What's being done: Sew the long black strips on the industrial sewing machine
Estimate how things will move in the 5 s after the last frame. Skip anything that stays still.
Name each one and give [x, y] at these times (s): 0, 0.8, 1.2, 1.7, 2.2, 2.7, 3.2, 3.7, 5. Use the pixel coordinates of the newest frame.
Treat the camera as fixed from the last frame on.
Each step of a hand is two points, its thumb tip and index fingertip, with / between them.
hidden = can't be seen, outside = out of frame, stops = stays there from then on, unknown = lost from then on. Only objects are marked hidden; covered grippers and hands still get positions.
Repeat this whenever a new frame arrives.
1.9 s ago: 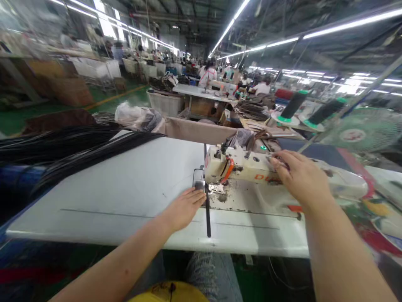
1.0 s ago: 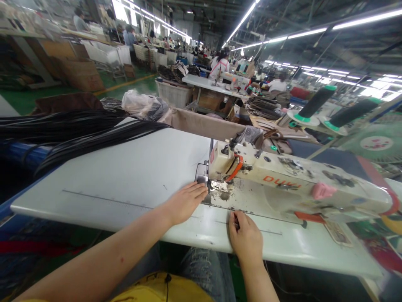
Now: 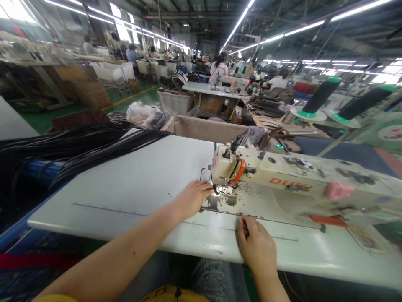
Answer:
long black strip: [215, 149] [210, 152] [192, 156] [191, 159] [188, 172] [185, 186] [183, 194] [162, 208] [154, 234]
small thread snips: [245, 226] [246, 228] [246, 229] [245, 229] [245, 229] [245, 230] [245, 230] [245, 231] [219, 233]
left hand: [202, 196]/[215, 192] [215, 179]/[219, 176] [208, 187]/[210, 187] [207, 194]/[211, 192] unknown
right hand: [241, 220]/[242, 224] [243, 221]/[242, 226] [243, 222]/[243, 226] [243, 221]/[243, 226] [243, 222]/[242, 227] [244, 222]/[242, 227] [243, 222]/[242, 226] [243, 222]/[243, 226] [221, 236]/[220, 233]

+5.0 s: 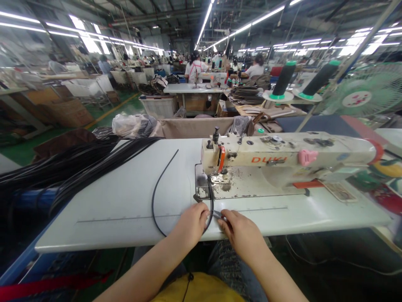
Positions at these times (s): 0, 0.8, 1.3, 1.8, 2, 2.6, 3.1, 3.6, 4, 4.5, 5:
long black strip: [160, 231] [161, 238] [211, 269] [220, 242] [221, 233] [222, 233] [220, 224] [212, 219] [213, 211] [212, 206] [210, 199]
small thread snips: [219, 216] [227, 209] hidden hidden hidden hidden [235, 226] [333, 283] outside outside outside
left hand: [206, 212]/[207, 218] [224, 241]/[219, 248] unknown
right hand: [222, 219]/[221, 216] [228, 210]/[222, 205] [214, 210]/[209, 199] [213, 211]/[210, 201] [214, 211]/[210, 200] [215, 211]/[210, 200] [238, 222]/[229, 208] [367, 288]/[367, 294] outside [334, 285]/[335, 300] outside/[378, 297]

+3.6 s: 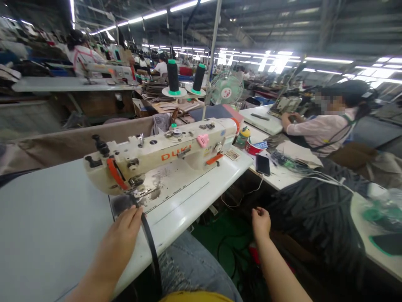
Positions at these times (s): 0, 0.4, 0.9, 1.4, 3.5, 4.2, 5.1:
long black strip: [149, 235] [147, 225] [145, 221] [142, 214] [112, 160] [114, 157] [95, 165]
long black strip: hidden hidden hidden [275, 200] hidden [150, 225] [151, 228]
small thread snips: [240, 213] [273, 207] [252, 219] [273, 206] hidden hidden [165, 217]
left hand: [131, 224]/[141, 209] [135, 221]/[141, 208] [134, 222]/[141, 209] [134, 222]/[141, 210] [124, 189]/[125, 179] [128, 182]/[131, 173] [108, 177]/[109, 185]
right hand: [253, 202]/[254, 205] [265, 201]/[267, 205] [244, 212]/[246, 220] [262, 197]/[257, 203] unknown

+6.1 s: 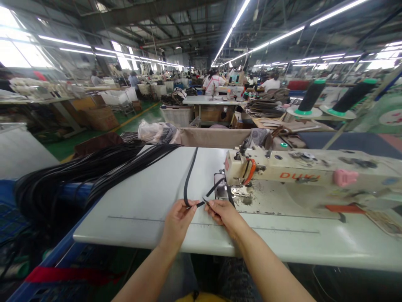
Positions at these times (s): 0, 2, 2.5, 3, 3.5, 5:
long black strip: [231, 198] [228, 190] [229, 194] [238, 229] [235, 223] [227, 184]
small thread snips: [208, 204] hidden hidden [248, 225] [254, 221] [255, 221]
left hand: [196, 207]/[193, 205] [49, 236]/[46, 234] [179, 200]/[184, 194] [228, 213]/[234, 206] [236, 221]/[233, 202] [236, 221]/[231, 201]
right hand: [208, 197]/[205, 209] [234, 218]/[230, 202] [236, 219]/[232, 204] [242, 218]/[240, 208] [255, 220]/[249, 210] [254, 220]/[250, 211]

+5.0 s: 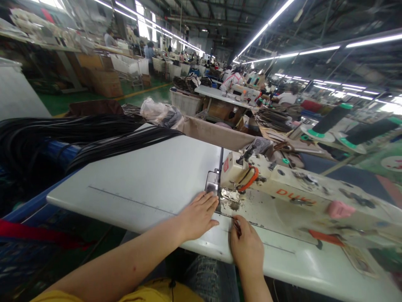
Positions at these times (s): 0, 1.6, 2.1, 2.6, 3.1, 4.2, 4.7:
long black strip: [219, 185] [218, 157] [208, 159] [206, 159] [204, 163] [182, 200] [182, 201]
small thread snips: [237, 226] [234, 226] [234, 226] [234, 227] [233, 227] [272, 267] outside
left hand: [219, 223]/[219, 201] [219, 184]/[225, 181] [216, 188]/[216, 187] [213, 191]/[213, 191] [212, 197]/[214, 196] [215, 222]/[219, 213] [215, 222]/[216, 213]
right hand: [236, 226]/[235, 216] [238, 230]/[234, 218] [238, 230]/[234, 220] [237, 230]/[234, 221] [237, 230]/[234, 221] [284, 268]/[266, 261] outside

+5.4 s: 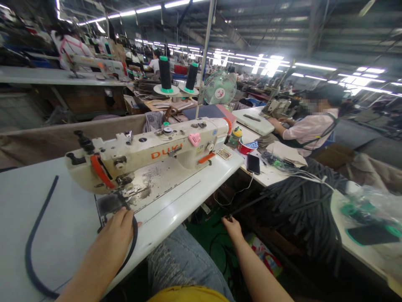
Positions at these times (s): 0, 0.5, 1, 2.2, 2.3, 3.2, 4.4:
long black strip: [50, 292] [134, 242] [133, 239] [143, 228] [142, 224] [131, 209] [106, 180]
long black strip: [246, 206] [256, 200] [255, 199] [175, 204] [171, 202] [165, 197] [171, 201]
small thread snips: [229, 219] [250, 208] [249, 207] hidden hidden hidden hidden
left hand: [134, 223]/[133, 212] [133, 224]/[134, 213] [134, 226]/[133, 215] [127, 218]/[134, 205] [129, 218]/[134, 205] [130, 215]/[134, 205] [126, 216]/[131, 207]
right hand: [228, 210]/[228, 212] [241, 201]/[238, 206] [241, 199]/[238, 205] [175, 216]/[175, 205] [169, 212]/[171, 202] [159, 203]/[166, 196] [163, 201]/[168, 195]

